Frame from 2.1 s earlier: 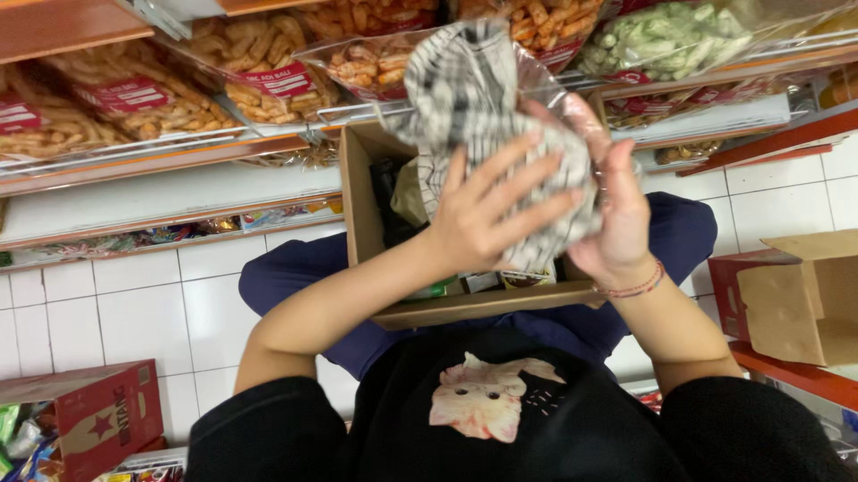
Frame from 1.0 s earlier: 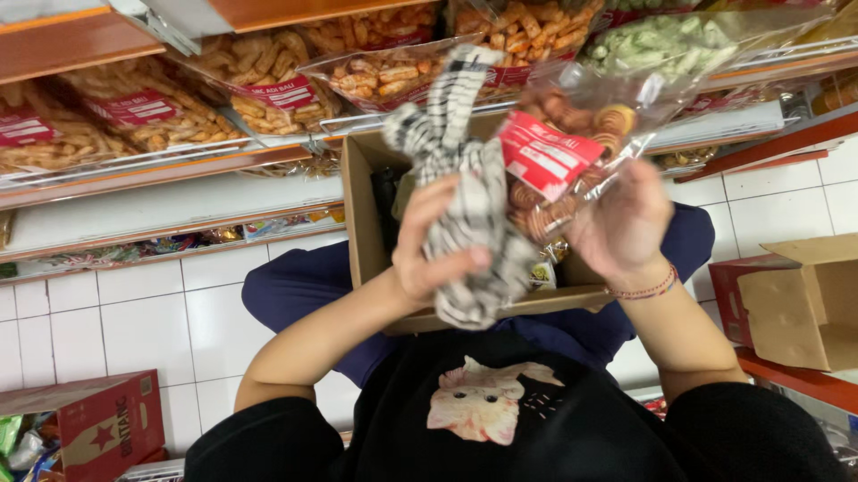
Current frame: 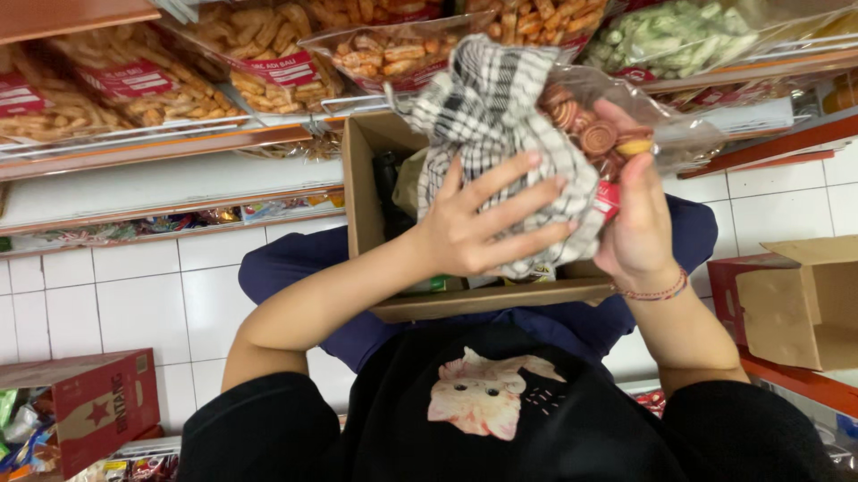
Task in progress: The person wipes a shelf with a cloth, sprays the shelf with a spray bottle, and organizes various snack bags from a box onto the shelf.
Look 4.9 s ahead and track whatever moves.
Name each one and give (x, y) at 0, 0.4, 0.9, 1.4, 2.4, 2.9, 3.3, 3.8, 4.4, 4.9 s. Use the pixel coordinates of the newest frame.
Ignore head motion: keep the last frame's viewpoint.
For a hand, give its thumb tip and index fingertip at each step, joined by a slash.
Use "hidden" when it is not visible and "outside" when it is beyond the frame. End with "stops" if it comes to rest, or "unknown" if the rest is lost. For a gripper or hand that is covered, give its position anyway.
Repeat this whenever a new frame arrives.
black and white checked cloth: (499, 147) (454, 177) stops
clear bag of brown spiral snacks with red label: (590, 141) (608, 144) (613, 158) (671, 17) outside outside outside outside outside outside
left hand: (546, 240)/(568, 223) (483, 248)/(497, 233) (509, 219)/(521, 140) (535, 182)/(517, 30) outside outside outside outside outside outside
right hand: (648, 151)/(598, 104) (720, 142)/(672, 97) (629, 194)/(659, 95) (674, 162)/(780, 8) outside outside outside outside outside outside

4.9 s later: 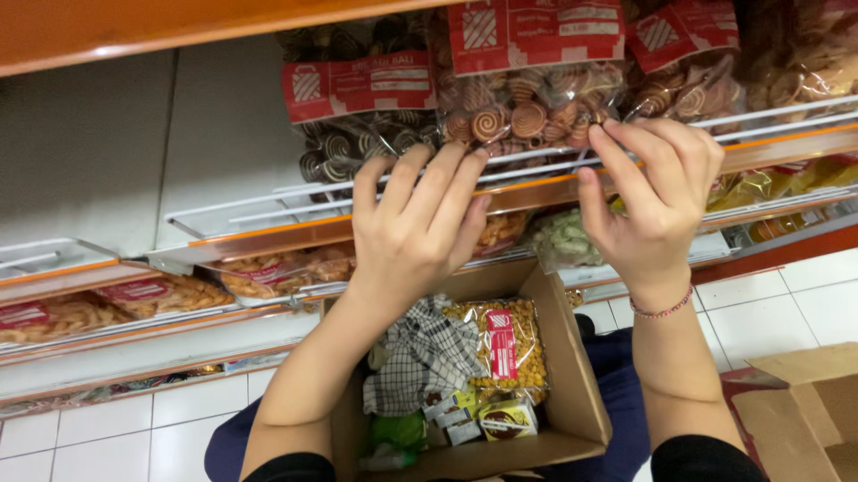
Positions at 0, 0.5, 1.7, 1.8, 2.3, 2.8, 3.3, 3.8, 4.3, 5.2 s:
black and white checked cloth: (421, 353) (421, 353) (421, 353) (421, 353) (421, 353) (421, 353) (409, 361) (402, 358) (406, 356) (391, 370)
clear bag of pale green snacks: (566, 238) (566, 238) (568, 229) (573, 223) (585, 213) (546, 217) stops
open brown cardboard box of supplies: (463, 368) (463, 368) (463, 368) (463, 368) (463, 368) (463, 368) (450, 367) (445, 363) (449, 361) (433, 379)
left hand: (480, 192)/(475, 149) (449, 314)/(453, 290) (534, 285)/(569, 266) (532, 276)/(567, 256) (536, 259)/(573, 236) (452, 345)/(447, 339) (342, 352)/(321, 361) (337, 353)/(326, 364) (341, 354)/(330, 367) (325, 408)/(318, 425)
right hand: (583, 161)/(594, 129) (556, 283)/(567, 274) (569, 267)/(584, 244) (565, 261)/(580, 239) (563, 245)/(586, 225) (562, 298)/(578, 282) (541, 324)/(568, 332) (544, 319)/(567, 329) (548, 319)/(568, 333) (535, 343)/(553, 358)

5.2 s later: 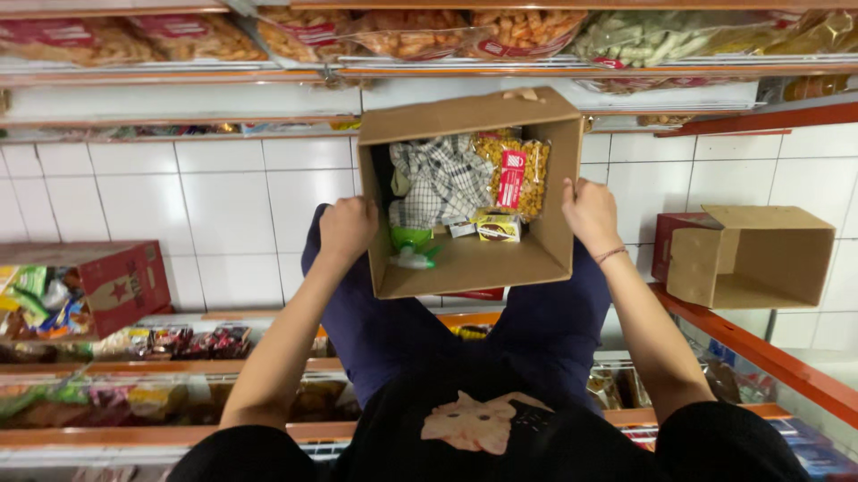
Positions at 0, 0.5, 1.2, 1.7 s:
black and white checked cloth: (438, 181) (441, 222) (451, 196) (457, 199)
open brown cardboard box of supplies: (469, 194) (466, 229) (470, 194) (484, 184)
left hand: (371, 200)/(363, 212) (378, 248)/(371, 262) (413, 271)/(409, 290) (413, 247)/(418, 255)
right hand: (566, 181)/(575, 196) (550, 203)/(560, 215) (559, 183)/(564, 193) (570, 181)/(579, 194)

